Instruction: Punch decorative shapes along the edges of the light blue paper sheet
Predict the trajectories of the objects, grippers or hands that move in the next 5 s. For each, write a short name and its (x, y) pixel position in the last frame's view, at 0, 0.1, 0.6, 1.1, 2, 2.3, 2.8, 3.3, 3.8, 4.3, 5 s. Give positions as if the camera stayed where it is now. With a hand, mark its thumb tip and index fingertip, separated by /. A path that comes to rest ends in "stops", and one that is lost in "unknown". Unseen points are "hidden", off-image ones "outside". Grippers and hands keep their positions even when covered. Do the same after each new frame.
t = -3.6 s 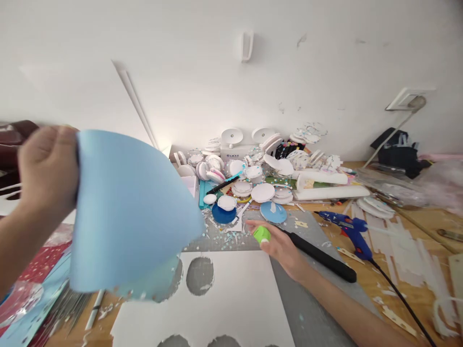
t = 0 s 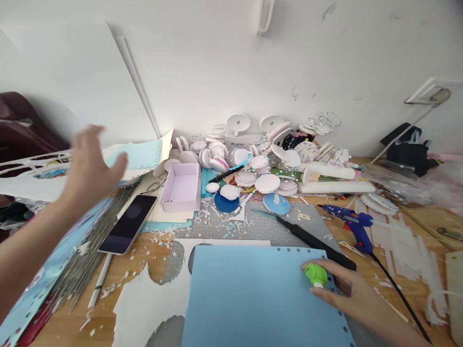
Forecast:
large light blue paper sheet: (264, 299) (269, 297) (273, 301) (260, 294) (246, 276) (245, 278) (245, 277) (244, 277) (246, 283) stops
green craft punch: (315, 275) (320, 273) (354, 293) (358, 255) (230, 225) (229, 229) (230, 227) (229, 229) (226, 235) stops
left hand: (144, 173)/(130, 146) (184, 240)/(188, 205) (208, 268)/(210, 236) (225, 237)/(220, 241) (218, 240)/(221, 244) (218, 240)/(221, 244) (217, 241)/(222, 242) (217, 241)/(223, 242) (219, 242)/(226, 242) (219, 242)/(219, 237) (218, 243)/(217, 241)
right hand: (311, 286)/(302, 269) (314, 284)/(306, 267) (345, 303)/(334, 282) (341, 261)/(341, 241) (229, 237)/(225, 225) (227, 241)/(223, 227) (228, 239)/(223, 223) (228, 243)/(222, 227) (227, 249)/(221, 229) (227, 250)/(220, 234) (228, 250)/(222, 236)

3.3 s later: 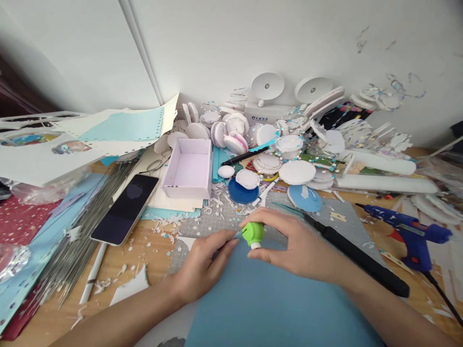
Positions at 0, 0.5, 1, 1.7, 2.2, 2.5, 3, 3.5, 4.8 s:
large light blue paper sheet: (273, 301) (274, 306) (274, 306) (275, 309) stops
green craft punch: (253, 233) (247, 239) (246, 240) (247, 240) (250, 240) (253, 240) (252, 241) (250, 241) (255, 242)
left hand: (235, 244)/(241, 245) (235, 245)/(245, 244) (235, 244)/(236, 237) (234, 245)/(234, 244) (237, 247)/(235, 246) (235, 248)/(238, 245) (234, 249)/(238, 246) (244, 270)/(243, 238) (235, 246)/(234, 261)
right hand: (250, 251)/(243, 229) (248, 257)/(240, 230) (247, 257)/(239, 236) (249, 258)/(242, 240) (253, 257)/(245, 240) (254, 258)/(246, 238) (253, 260)/(244, 241) (250, 250)/(247, 243) (254, 253)/(250, 243)

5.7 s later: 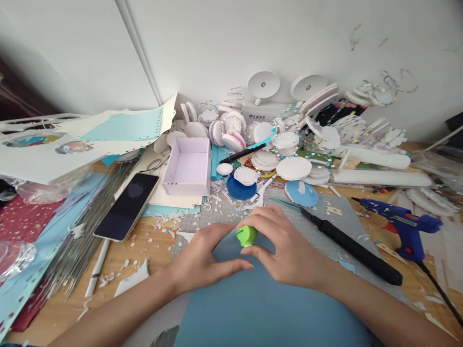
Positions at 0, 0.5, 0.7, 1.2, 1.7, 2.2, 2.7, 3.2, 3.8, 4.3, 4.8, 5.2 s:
large light blue paper sheet: (266, 299) (264, 295) (265, 304) (266, 299) (263, 295) (263, 297) (266, 303) (267, 292) (267, 303) (269, 313) (259, 305) (254, 310)
green craft punch: (246, 235) (252, 234) (243, 247) (247, 236) (252, 232) (251, 238) (244, 245) (254, 228) (247, 231) (244, 237) (248, 234) (244, 238)
left hand: (248, 262)/(241, 239) (242, 251)/(240, 239) (247, 271)/(243, 237) (245, 253)/(242, 240) (236, 243)/(223, 257) (242, 259)/(243, 233) (244, 262)/(245, 235) (229, 233)/(234, 240) (251, 270)/(244, 220) (249, 251)/(232, 240) (221, 237)/(213, 241) (244, 259)/(231, 235)
right hand: (247, 240)/(241, 235) (251, 242)/(248, 237) (247, 254)/(239, 248) (248, 242)/(244, 237) (253, 248)/(248, 234) (253, 246)/(249, 241) (250, 249)/(239, 246) (255, 240)/(253, 231) (249, 240)/(246, 234) (250, 243)/(246, 241) (248, 246)/(245, 235) (246, 245)/(249, 240)

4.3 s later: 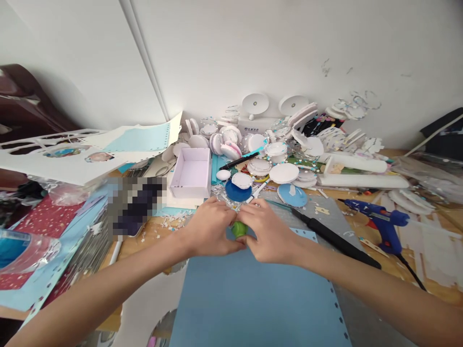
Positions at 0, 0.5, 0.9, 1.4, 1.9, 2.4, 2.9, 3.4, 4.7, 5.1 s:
large light blue paper sheet: (259, 289) (251, 283) (247, 287) (248, 287) (238, 283) (239, 280) (241, 283) (239, 280) (231, 280) (232, 280)
left hand: (244, 241)/(229, 231) (220, 230)/(213, 233) (239, 248)/(228, 228) (232, 242)/(227, 231) (219, 225)/(216, 233) (219, 222)/(218, 229) (243, 239)/(231, 226) (221, 224)/(219, 228) (246, 241)/(233, 223) (230, 231)/(226, 225)

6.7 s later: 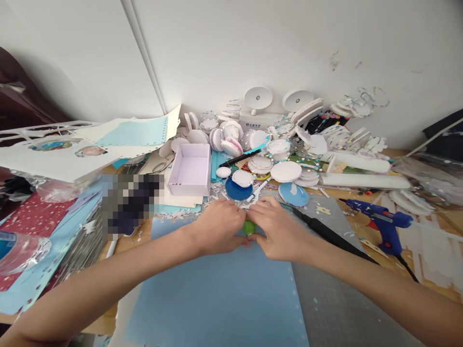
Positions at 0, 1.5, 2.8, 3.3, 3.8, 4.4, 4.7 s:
large light blue paper sheet: (221, 284) (225, 329) (305, 260) (295, 278) (279, 309) (282, 285) (264, 263)
green craft punch: (249, 227) (261, 214) hidden (261, 216) (261, 216) (255, 208) (262, 184)
white foam board with round cutouts: (127, 308) (127, 308) (213, 299) (190, 289) stops
left hand: (250, 243)/(237, 227) (219, 260)/(235, 268) (182, 338)/(201, 275) outside/(264, 319) (254, 278)/(241, 292) (259, 254)/(250, 272) (244, 232)/(245, 244)
right hand: (253, 234)/(253, 233) (262, 220)/(256, 209) (377, 298)/(368, 280) unknown

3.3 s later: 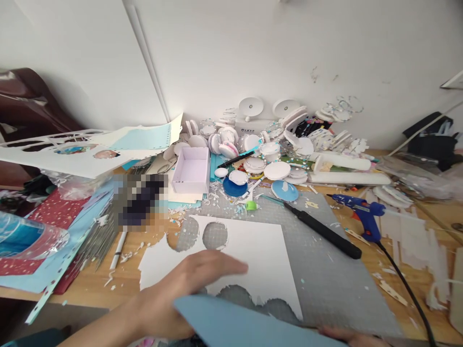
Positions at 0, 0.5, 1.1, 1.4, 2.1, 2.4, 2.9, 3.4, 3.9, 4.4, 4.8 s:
large light blue paper sheet: (283, 260) (265, 279) (268, 260) (254, 244) (254, 246) (253, 249) (251, 253) (251, 256) (250, 256) (247, 255) (245, 252)
green craft punch: (250, 205) (250, 205) (248, 201) (251, 178) (239, 201) (236, 205) (236, 211) (237, 214) (234, 214) (231, 217) (238, 208)
left hand: (230, 328)/(248, 275) (245, 255)/(235, 269) (249, 236)/(243, 253) (237, 219)/(239, 232) (231, 223)/(229, 234) (231, 226)/(232, 233) (233, 229)/(234, 235) (233, 231)/(231, 238) (243, 249)/(231, 224) (241, 238)/(224, 231) (227, 219)/(219, 232)

